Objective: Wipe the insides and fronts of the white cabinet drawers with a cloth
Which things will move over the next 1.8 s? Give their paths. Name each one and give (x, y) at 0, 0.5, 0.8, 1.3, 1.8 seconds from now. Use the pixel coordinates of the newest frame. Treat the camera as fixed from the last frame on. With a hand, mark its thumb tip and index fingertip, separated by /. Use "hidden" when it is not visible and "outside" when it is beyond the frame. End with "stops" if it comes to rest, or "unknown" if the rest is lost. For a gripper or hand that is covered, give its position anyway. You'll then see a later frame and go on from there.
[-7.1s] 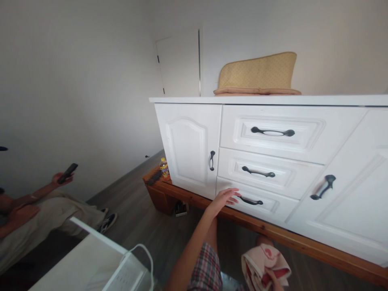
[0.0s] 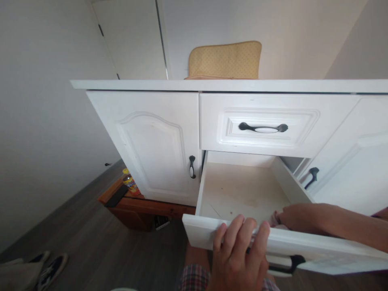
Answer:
pink patterned cloth: hidden (280, 195) (261, 169) (216, 164) (228, 164)
white drawer with black handle: (267, 238) (266, 240) (266, 237) (260, 232) (263, 235)

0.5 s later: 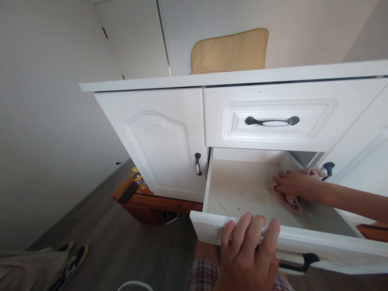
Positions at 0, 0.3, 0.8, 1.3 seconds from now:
pink patterned cloth: (290, 192) (269, 165) (222, 161) (235, 161)
white drawer with black handle: (276, 238) (275, 235) (270, 229) (273, 234)
left hand: (267, 240)/(273, 222) (263, 237)/(275, 223) (273, 235)/(274, 224) (268, 241)/(275, 222)
right hand: (285, 186)/(279, 189) (269, 153)/(271, 160) (227, 157)/(221, 160) (240, 157)/(231, 156)

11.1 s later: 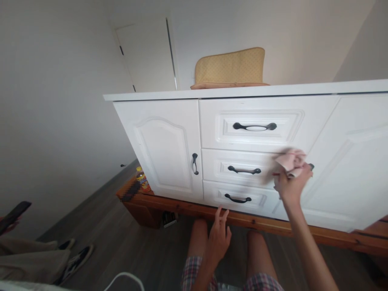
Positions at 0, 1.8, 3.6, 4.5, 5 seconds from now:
pink patterned cloth: (292, 162) (199, 158) hidden hidden (213, 194)
white drawer with black handle: (239, 198) (239, 198) (246, 229) (246, 254) (245, 252)
left hand: (225, 229)/(228, 212) (176, 203)/(172, 204) (247, 248)/(243, 229) (255, 286)/(247, 263) (247, 276)/(246, 264)
right hand: (281, 171)/(299, 162) (206, 168)/(202, 154) unknown

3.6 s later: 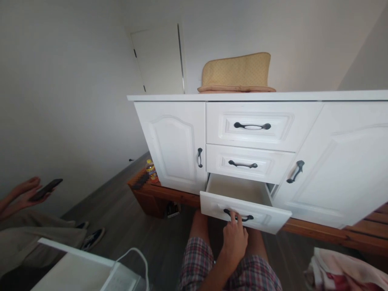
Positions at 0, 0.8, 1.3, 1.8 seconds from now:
pink patterned cloth: hidden hidden (214, 186) (223, 216)
white drawer with black handle: (241, 212) (239, 229) stops
left hand: (242, 230)/(239, 215) (245, 258)/(241, 241) (240, 251)/(240, 242) (233, 249)/(239, 245)

